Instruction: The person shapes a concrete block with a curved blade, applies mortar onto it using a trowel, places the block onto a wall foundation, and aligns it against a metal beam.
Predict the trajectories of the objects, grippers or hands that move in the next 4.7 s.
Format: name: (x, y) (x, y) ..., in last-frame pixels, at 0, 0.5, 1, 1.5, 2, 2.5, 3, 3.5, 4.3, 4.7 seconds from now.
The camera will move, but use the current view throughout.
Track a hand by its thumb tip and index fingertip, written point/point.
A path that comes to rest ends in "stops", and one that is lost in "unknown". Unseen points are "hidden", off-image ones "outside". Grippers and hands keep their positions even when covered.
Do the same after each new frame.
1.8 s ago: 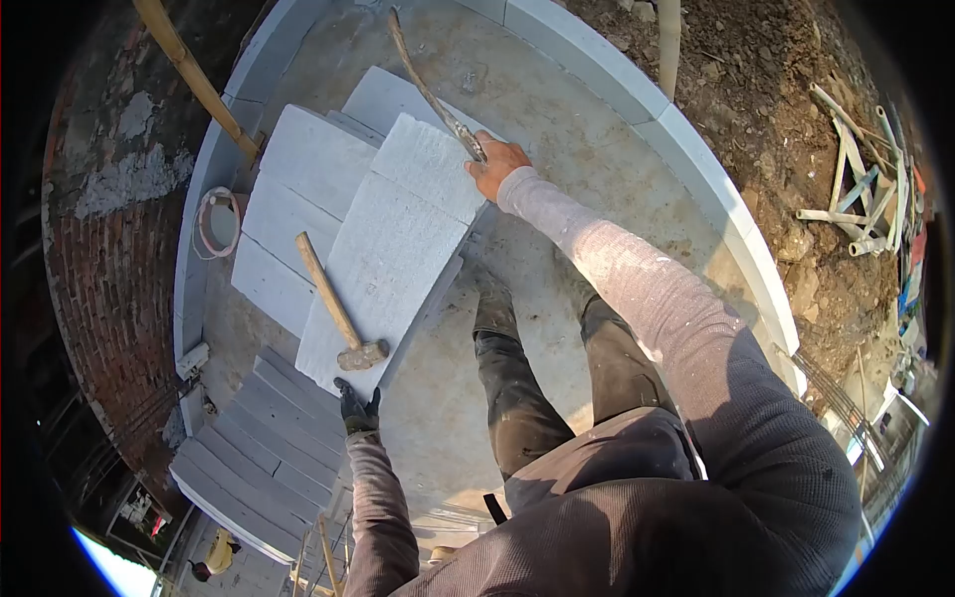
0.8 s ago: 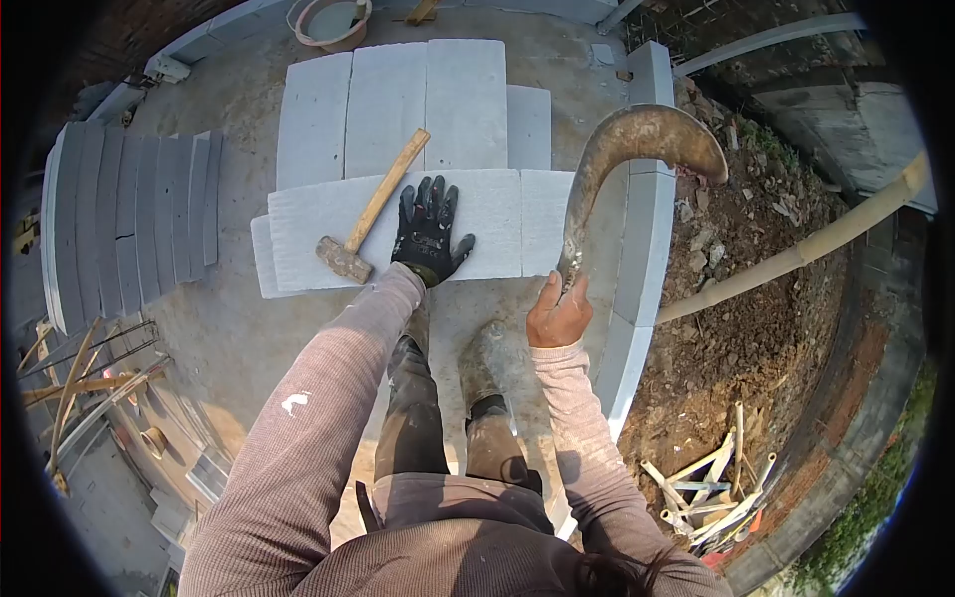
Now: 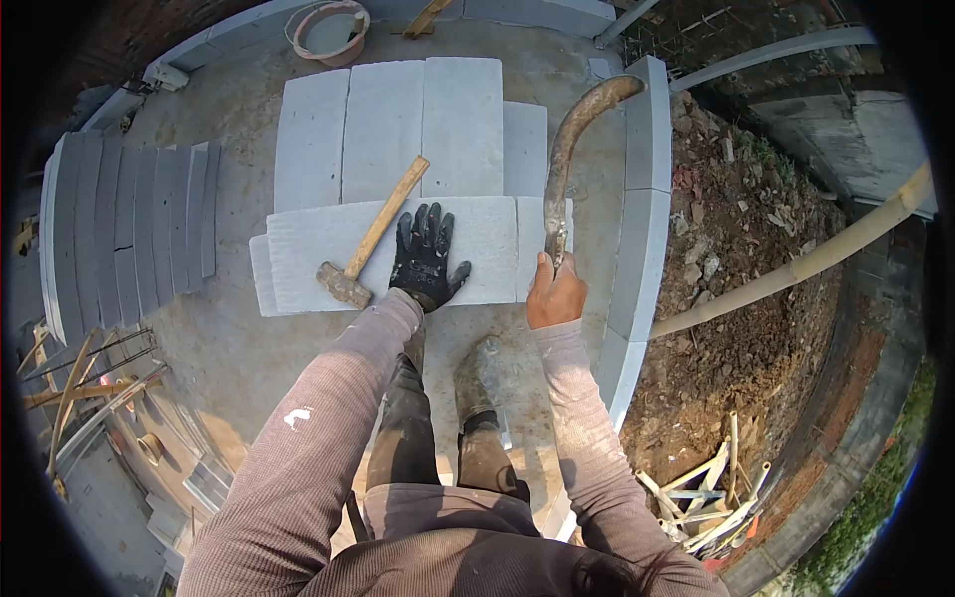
curved sickle blade: (564, 146) (579, 147) (649, 207) (669, 291) (539, 221) (521, 217) (655, 232) (571, 323) (572, 304) (572, 304)
small concrete block piece: hidden hidden hidden hidden hidden hidden hidden (526, 317) (555, 317) (695, 261)
right hand: (542, 248)/(550, 252) (544, 269)/(554, 272) (548, 328)/(552, 329) (547, 347)/(545, 350) (524, 320)/(530, 322) (518, 300)/(529, 307) (608, 315)/(611, 318) (551, 347)/(558, 357) (563, 315)/(564, 311) (721, 274)/(693, 255)

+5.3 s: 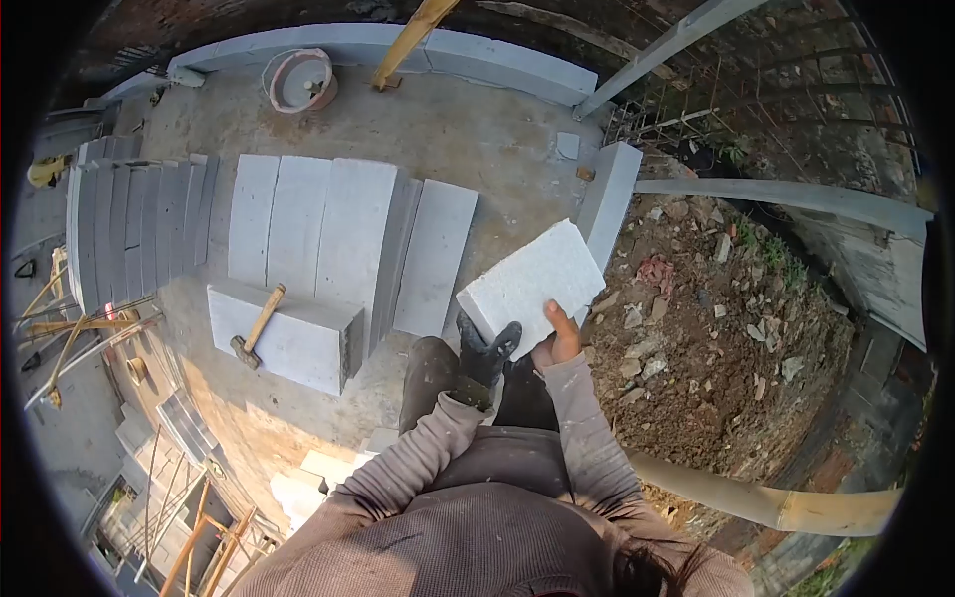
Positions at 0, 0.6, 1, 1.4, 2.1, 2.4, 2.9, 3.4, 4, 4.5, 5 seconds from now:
curved sickle blade: (466, 376) (466, 376) (466, 376) (466, 376) (466, 376) (466, 376) (477, 370) (425, 286) (330, 244) (356, 218) (342, 235)
small concrete block piece: (533, 290) (341, 254) (323, 263) (323, 263) (322, 263) (315, 263) (326, 261) (330, 269) (313, 277) (331, 261) (330, 258)
left hand: (512, 324)/(487, 299) (338, 276)/(302, 243) (315, 275)/(298, 249) (314, 275)/(299, 249) (311, 276)/(293, 247) (303, 278)/(282, 251) (319, 276)/(299, 244) (330, 291)/(307, 247) (339, 282)/(305, 249) (340, 283)/(308, 245) (342, 280)/(309, 242)
right hand: (550, 300)/(547, 279) (470, 350)/(460, 354) (458, 356)/(452, 358) (471, 355)/(465, 356) (474, 345)/(469, 346) (463, 351)/(457, 353) (440, 363)/(435, 366) (430, 335)/(438, 331) (372, 284)/(379, 278) (385, 273)/(395, 267) (378, 271)/(390, 264)

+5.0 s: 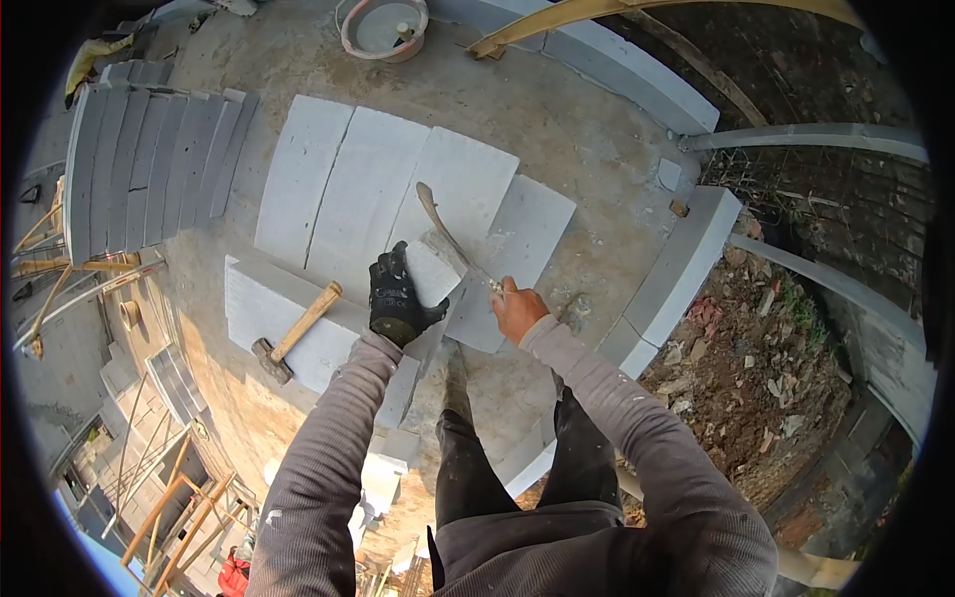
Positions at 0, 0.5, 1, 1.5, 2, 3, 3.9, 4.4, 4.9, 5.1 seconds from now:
curved sickle blade: (445, 234) (449, 223) (447, 225) (440, 228) (423, 193) (445, 219) stops
small concrete block piece: (434, 269) (437, 262) (445, 255) (443, 254) (437, 255) (447, 288) (448, 290) (458, 303) (444, 291) (441, 287)
wooden-handled trowel: (403, 33) (403, 33) (403, 33) (403, 33) (403, 33) (395, 31) (406, 23) (412, 50) (395, 37) (396, 23)
left hand: (443, 300)/(405, 239) (441, 298)/(406, 238) (441, 298)/(411, 241) (441, 295)/(409, 237) (438, 290)/(403, 233) (402, 264)/(430, 300) (395, 248)/(424, 272) (408, 270)/(436, 285) (399, 254)/(428, 264) (401, 253)/(432, 260)
right hand: (494, 296)/(509, 288) (493, 290)/(502, 279) (493, 281)/(500, 272) (494, 271)/(500, 264) (470, 201)/(498, 209) (376, 9)/outside outside (397, 27)/(410, 32) (396, 13)/(406, 18) outside/(409, 1)

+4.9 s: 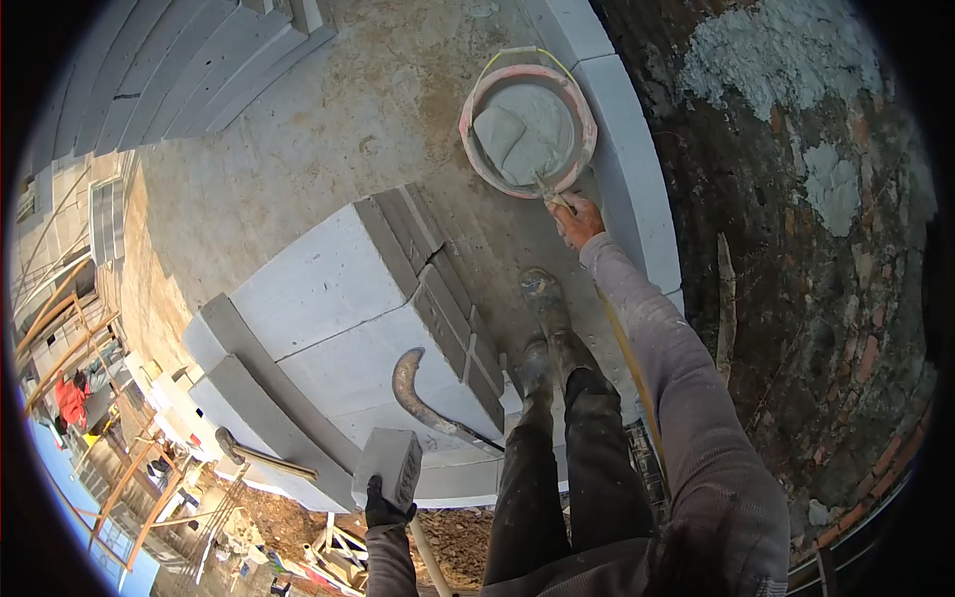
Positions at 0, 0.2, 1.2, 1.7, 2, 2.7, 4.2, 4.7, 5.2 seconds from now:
wooden-handled trowel: (525, 161) (543, 176) (712, 478) (678, 447) (660, 430) (666, 427) (576, 148) (537, 177) (526, 178)
left hand: (375, 474)/(389, 469) (376, 471)/(393, 466) (508, 482)/(448, 473) (443, 378)/(481, 341) (440, 349)/(441, 294) (481, 370)/(472, 312) (344, 236)/(303, 230) (346, 224)/(299, 222) (347, 224)/(305, 220)
right hand: (551, 201)/(554, 198) (583, 232)/(578, 222) (738, 510)/(738, 506) (690, 471)/(686, 471) (674, 451)/(668, 450) (678, 444)/(675, 443) (640, 170)/(637, 154) (544, 178)/(561, 191) (554, 216)/(562, 201)

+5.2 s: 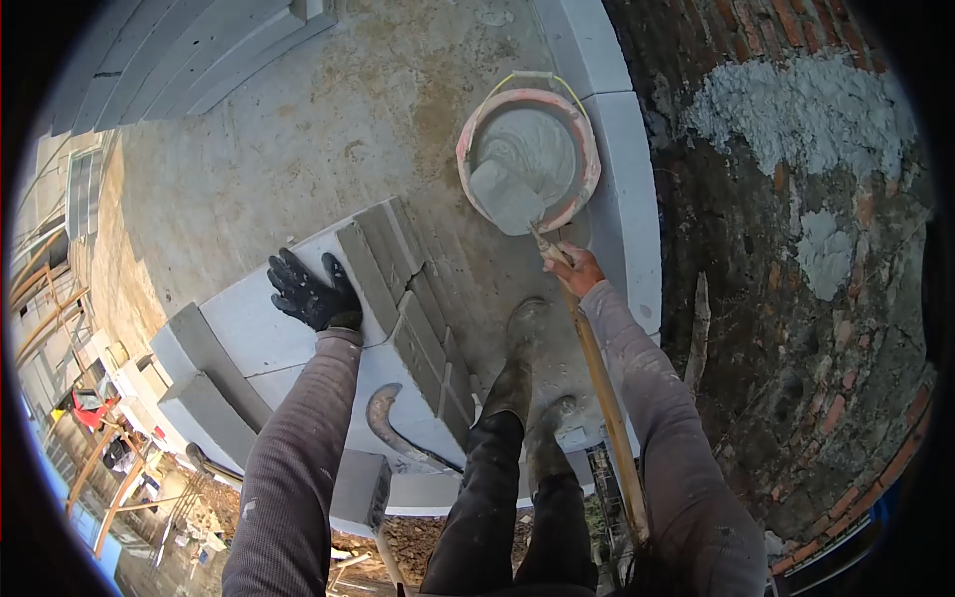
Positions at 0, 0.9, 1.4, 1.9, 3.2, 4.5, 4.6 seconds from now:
wooden-handled trowel: (519, 209) (699, 432) (679, 496) (656, 475) (640, 463) (719, 414) (705, 383)
left hand: (328, 253)/(284, 246) (477, 353)/(439, 316) (560, 478)/(580, 445) (548, 453)/(566, 414) (555, 437)/(566, 413) (495, 479)/(484, 464) (439, 502)/(411, 491)
right hand: (547, 260)/(555, 242) (716, 465)/(717, 448) (688, 519)/(691, 510) (649, 488)/(646, 485) (644, 472)/(636, 474) (729, 474)/(738, 455) (728, 456)/(721, 431)

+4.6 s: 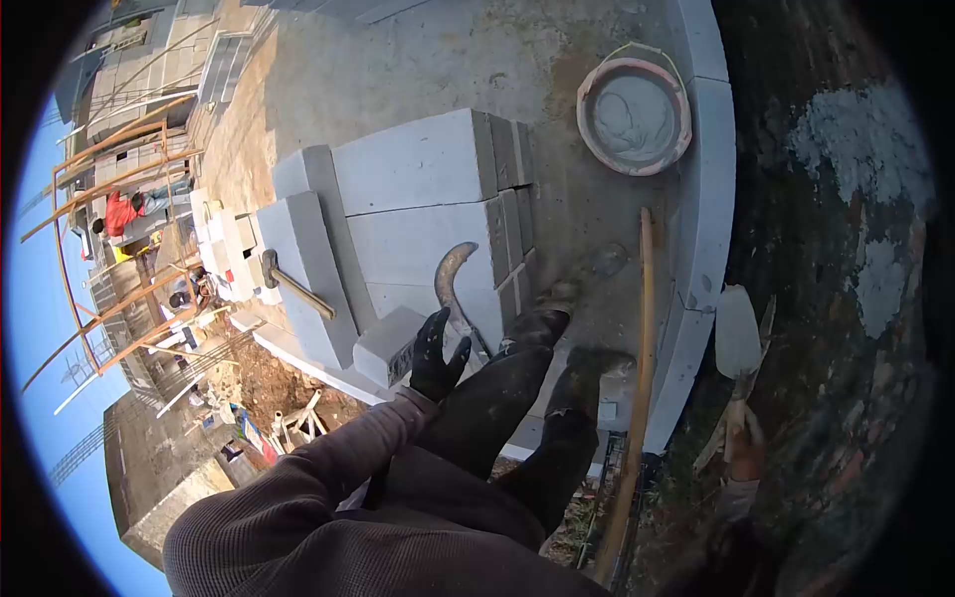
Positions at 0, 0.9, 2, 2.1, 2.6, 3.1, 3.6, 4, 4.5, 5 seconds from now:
small concrete block piece: (389, 348) (393, 342) (507, 153) (487, 159) (458, 203) (499, 217) (516, 191) (516, 166) (477, 217) (510, 197)
wooden-handled trowel: (737, 336) (636, 153) (652, 147) (647, 147) (634, 138) (638, 138) (636, 141) (633, 140) (629, 136) (631, 126)
left hand: (465, 340)/(447, 310) (387, 352)/(377, 358) (491, 193)/(465, 118) (445, 181)/(435, 131) (455, 232)/(478, 214) (490, 209)/(498, 198) (540, 203)/(532, 183) (545, 189)/(536, 171) (456, 200)/(473, 192) (477, 194)/(502, 183)
right hand: (740, 420)/(740, 402) (640, 155)/(645, 167) (660, 181)/(666, 187) (656, 182)/(659, 186) (644, 169)/(646, 174) (646, 172)/(648, 177) (643, 175)/(653, 182) (639, 172)/(646, 181) (636, 165)/(643, 170) (640, 161)/(642, 166)

